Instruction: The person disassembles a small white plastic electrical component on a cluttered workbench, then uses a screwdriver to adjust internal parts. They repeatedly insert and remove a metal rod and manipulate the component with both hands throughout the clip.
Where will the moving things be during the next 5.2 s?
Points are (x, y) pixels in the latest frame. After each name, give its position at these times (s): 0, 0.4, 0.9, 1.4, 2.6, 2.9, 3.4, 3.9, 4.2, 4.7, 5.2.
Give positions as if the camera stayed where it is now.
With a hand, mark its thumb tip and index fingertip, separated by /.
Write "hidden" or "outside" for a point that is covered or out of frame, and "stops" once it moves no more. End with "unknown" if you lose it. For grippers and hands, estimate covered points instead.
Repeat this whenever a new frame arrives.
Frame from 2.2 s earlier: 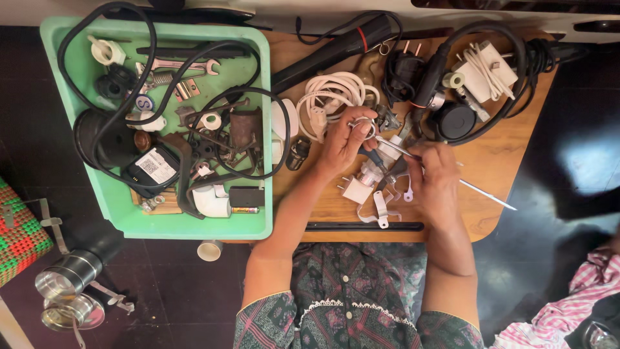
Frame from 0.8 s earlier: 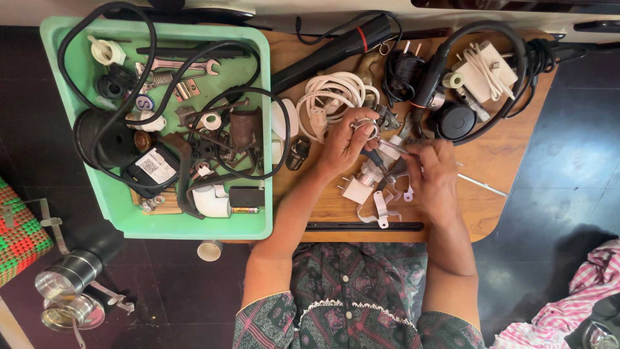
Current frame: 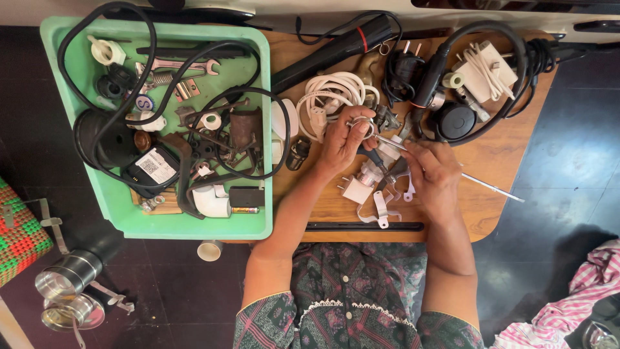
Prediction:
long metal screwdriver rod: (449, 169) (454, 169) (453, 171) (449, 153) (458, 155) (456, 160) (460, 160) (452, 162) (459, 160) (460, 161) (454, 168)
left hand: (363, 124)/(372, 114) (367, 127)/(374, 116) (374, 130)/(377, 114) (380, 144)/(372, 121) (356, 124)/(365, 115) stops
right hand: (406, 152)/(408, 143) (411, 152)/(409, 142) (411, 152)/(412, 145) (406, 141)/(406, 138) (421, 141)/(423, 139) (417, 150)/(417, 134) (422, 145)/(422, 142) (414, 147)/(414, 137) (417, 148)/(418, 139) (419, 146)/(420, 143) (407, 153)/(419, 146)

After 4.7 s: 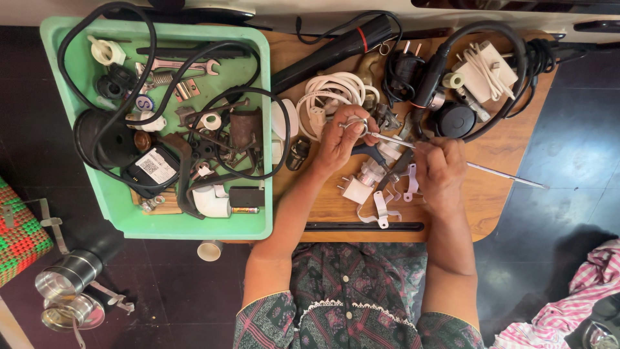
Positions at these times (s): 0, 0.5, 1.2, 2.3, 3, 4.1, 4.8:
right hand: (418, 146)/(419, 142) (405, 152)/(418, 146) (406, 151)/(419, 147) (407, 151)/(420, 145) (409, 150)/(417, 145) (413, 148)/(416, 140) (409, 153)/(420, 141)

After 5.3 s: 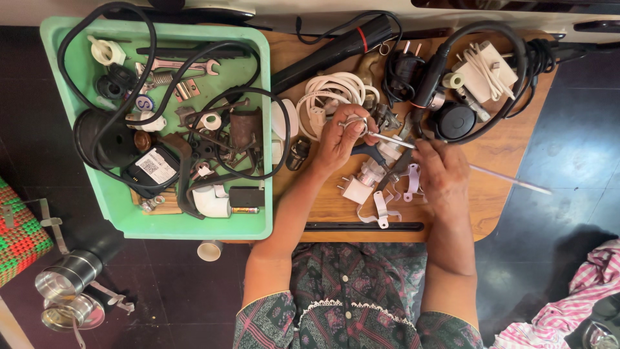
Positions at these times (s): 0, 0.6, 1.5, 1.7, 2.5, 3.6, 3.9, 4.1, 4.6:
long metal screwdriver rod: (461, 163) (461, 167) (463, 170) (463, 166) (460, 166) (459, 162) (462, 165) (462, 167) (447, 178)
left hand: (358, 125)/(366, 115) (359, 126)/(367, 117) (362, 127)/(369, 118) (361, 126)/(368, 118) (359, 126)/(367, 117) (361, 127)/(368, 117) (361, 127)/(369, 118) (363, 126)/(369, 118) (369, 136)/(373, 129)
right hand: (412, 152)/(421, 141) (412, 151)/(424, 145) (407, 155)/(424, 146) (413, 150)/(422, 145) (413, 150)/(422, 145) (413, 150)/(419, 143) (416, 151)/(422, 145) (414, 150)/(419, 146) (407, 161)/(410, 157)

